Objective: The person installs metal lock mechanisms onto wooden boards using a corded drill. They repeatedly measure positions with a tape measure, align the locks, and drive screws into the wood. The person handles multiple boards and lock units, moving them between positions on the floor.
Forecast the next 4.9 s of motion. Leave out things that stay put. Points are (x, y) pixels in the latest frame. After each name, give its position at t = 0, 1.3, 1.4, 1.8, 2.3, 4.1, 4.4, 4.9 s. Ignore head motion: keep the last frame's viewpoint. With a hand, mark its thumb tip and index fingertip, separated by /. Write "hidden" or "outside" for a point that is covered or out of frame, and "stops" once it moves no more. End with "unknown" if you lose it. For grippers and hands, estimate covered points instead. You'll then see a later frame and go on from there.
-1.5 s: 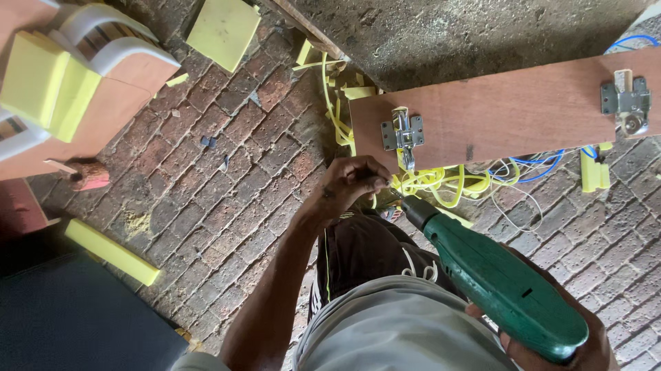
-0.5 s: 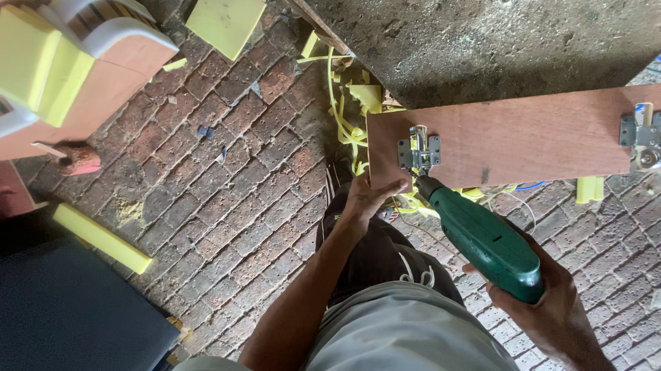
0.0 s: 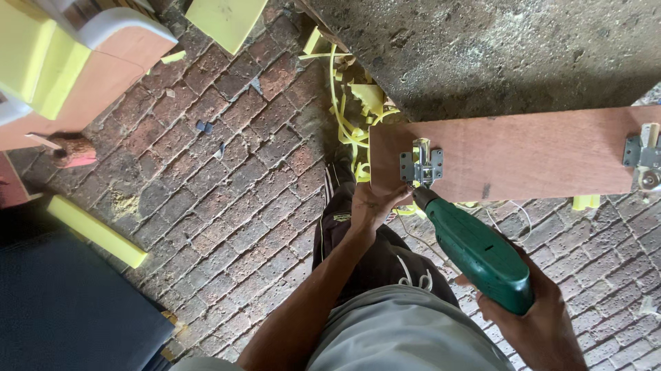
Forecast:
green corded drill: (475, 250) (484, 220) (479, 215) (526, 214) (600, 345) (536, 254) (548, 236) (565, 79)
wooden board with two fitted hinges: (527, 157) (541, 153) (540, 151) (541, 148) (540, 154) outside outside outside
left hand: (412, 189)/(401, 182) (413, 188)/(391, 185) (414, 187)/(395, 184) (415, 187)/(400, 179) (474, 192)/(515, 187) outside outside outside
right hand: (481, 297)/(489, 242) (479, 256)/(478, 184) (479, 252)/(473, 181) (519, 253)/(514, 229) (558, 364)/(573, 330) (470, 263)/(498, 261) (479, 255)/(519, 255) (483, 155)/(567, 127)

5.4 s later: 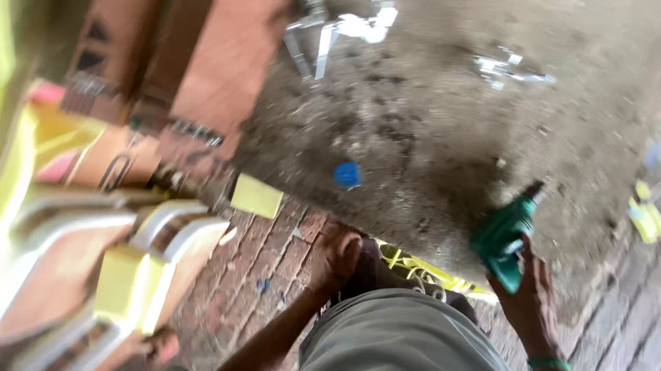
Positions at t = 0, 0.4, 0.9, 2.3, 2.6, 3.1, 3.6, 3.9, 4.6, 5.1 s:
green corded drill: (506, 235) (476, 227) (476, 227) (476, 227) (476, 227) (476, 227) (476, 227) (476, 227) (498, 248) outside
slotted wooden board: hidden hidden hidden (183, 26) (183, 26) (188, 24) outside outside (315, 86) (551, 261)
left hand: (353, 233)/(353, 231) (291, 298)/(290, 301) outside (155, 134)/(151, 131) (182, 43)/(154, 23) (203, 42)/(181, 31) outside outside (261, 86)/(254, 78) (480, 220)/(465, 208)
right hand: (489, 277)/(524, 237) (494, 240)/(511, 207) (446, 202)/(458, 175) (415, 192)/(432, 177) (401, 208)/(419, 198) (380, 247)/(398, 239) (364, 253)/(378, 243) (361, 274)/(375, 267) (474, 278)/(532, 254) outside

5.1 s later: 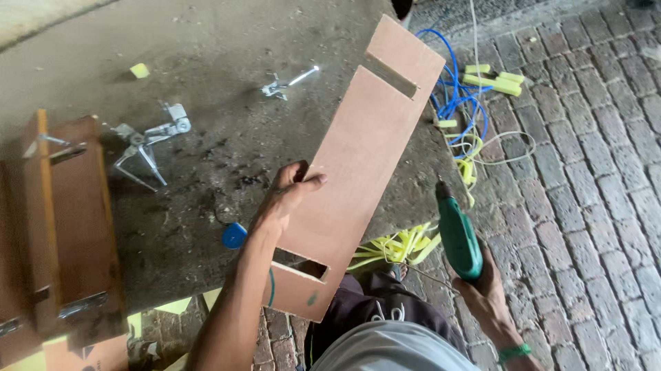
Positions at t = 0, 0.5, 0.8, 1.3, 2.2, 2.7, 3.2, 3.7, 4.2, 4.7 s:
green corded drill: (458, 235) (536, 259) (450, 190) (422, 190) stops
slotted wooden board: (351, 170) (418, 173) (421, 173) (404, 189) (404, 189) (404, 189) (404, 189) (404, 189) (404, 189) (422, 192)
metal hinge mechanism with rod: (279, 88) (279, 88) (279, 88) (279, 88) (279, 88) (279, 88) (279, 88) (279, 88) (281, 103) (379, 260)
metal hinge mechanism with rod: (167, 128) (167, 128) (167, 128) (167, 128) (167, 128) (167, 128) (160, 142) (192, 174) stops
left hand: (325, 179)/(316, 179) (341, 251)/(314, 260) (365, 266)/(365, 266) (272, 248)/(267, 246) (135, 142)/(133, 148) (168, 148)/(151, 141) (153, 151)/(149, 127) (226, 105)/(218, 91) (283, 109)/(281, 98) (374, 257)/(383, 248)
right hand: (457, 285)/(475, 239) (527, 305)/(553, 256) (471, 218)/(469, 170) (443, 215)/(437, 165) (430, 281)/(444, 253) (447, 309)/(457, 285) (448, 316)/(457, 294) (434, 305)/(440, 285) (449, 370)/(457, 354) (402, 291)/(394, 287)

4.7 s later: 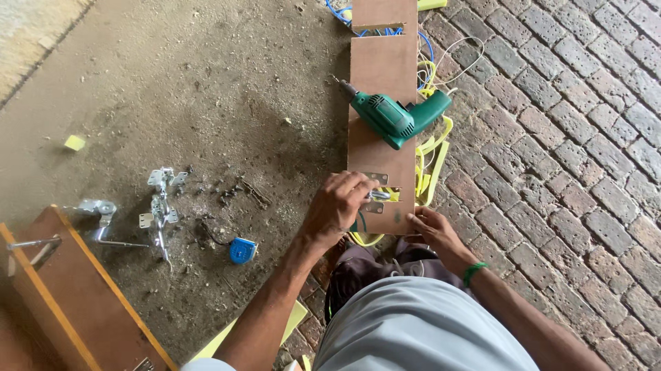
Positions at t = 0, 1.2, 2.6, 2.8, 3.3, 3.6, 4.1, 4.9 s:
slotted wooden board: (383, 108) (390, 108) (382, 126) stops
metal hinge mechanism with rod: (376, 194) (393, 191) (390, 183) (390, 183) (390, 183) (389, 189) stops
blue tape measure: (243, 250) (243, 250) (352, 239) (364, 224) (491, 173) (493, 164) (484, 165) (482, 166)
left hand: (368, 192)/(373, 180) (386, 197)/(389, 183) (360, 243)/(351, 216) (388, 218)/(373, 217) (406, 188)/(391, 185) (389, 200)/(382, 176) (379, 196)/(382, 180) (377, 195)/(383, 180)
right hand: (413, 216)/(405, 217) (417, 213)/(411, 212) (360, 263)/(346, 202) (414, 242)/(396, 212) (475, 184)/(473, 182) (476, 173)/(488, 180) (468, 173)/(478, 180) (466, 173)/(476, 179)

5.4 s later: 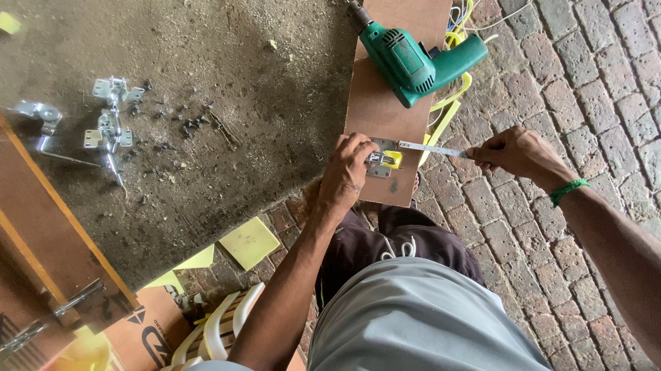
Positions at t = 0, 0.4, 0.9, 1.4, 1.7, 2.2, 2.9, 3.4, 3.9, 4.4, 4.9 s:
green corded drill: (402, 64) (402, 64) (402, 64) (402, 64) (402, 64) (402, 64) (402, 64) (402, 64) (402, 64) (402, 64) (396, 41)
metal hinge mechanism with rod: (381, 158) (381, 158) (381, 158) (380, 157) (380, 157) (379, 156) (379, 156) (379, 156) (376, 151) (351, 131) (351, 131)
blue tape measure: (492, 151) (490, 151) (490, 152) (490, 151) (489, 152) (488, 177) (481, 180) (481, 180) (494, 175) (290, 178) (223, 152)
left hand: (366, 162)/(377, 147) (365, 163)/(375, 146) (363, 163)/(375, 146) (364, 159)/(375, 145) (363, 159)/(374, 145) (363, 159)/(374, 146) (362, 159)/(374, 147) (363, 158)/(374, 146) (374, 155)/(358, 125) (280, 159)/(299, 160) (245, 139)/(223, 145)
right hand: (471, 155)/(479, 162) (470, 155)/(479, 163) (469, 155)/(478, 163) (470, 154)/(479, 162) (470, 154)/(477, 162) (467, 182)/(475, 190) (460, 184)/(468, 193) (460, 184)/(468, 193) (468, 179)/(460, 171) (362, 125)/(339, 85) (438, 64)/(411, 4)

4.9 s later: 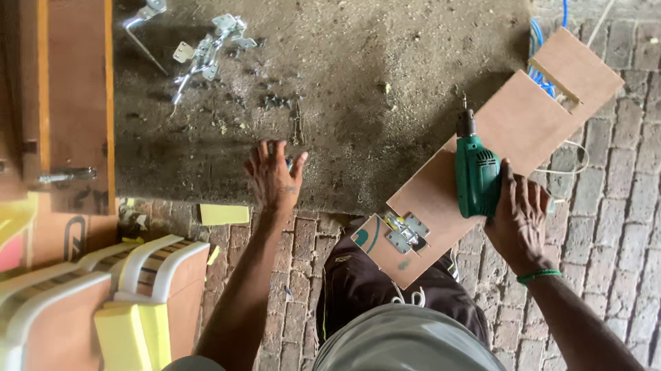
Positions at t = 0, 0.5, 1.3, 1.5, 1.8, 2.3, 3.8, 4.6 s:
green corded drill: (478, 175) (544, 195) (577, 235) (577, 242) (567, 244) (565, 248) (522, 227) (498, 231)
slotted wooden board: (491, 160) (491, 160) (491, 160) (491, 160) (491, 160) (491, 160) (462, 153) (469, 144)
metal hinge mechanism with rod: (406, 232) (406, 232) (406, 232) (406, 232) (406, 232) (406, 232) (403, 218) (407, 215)
blue tape measure: (287, 165) (271, 157) stops
left hand: (303, 153)/(283, 146) (283, 80)/(258, 62) (313, 104)/(320, 109) (362, 129)/(357, 120) (408, 190)/(402, 176) (417, 195)/(414, 186) (399, 226)/(385, 220) (402, 225)/(386, 220)
right hand: (495, 214)/(510, 162) (546, 259)/(543, 213) (583, 296)/(576, 247) (590, 294)/(578, 258) (621, 271)/(583, 254) (616, 292)/(594, 257) (563, 266)/(559, 231) (537, 268)/(510, 208)

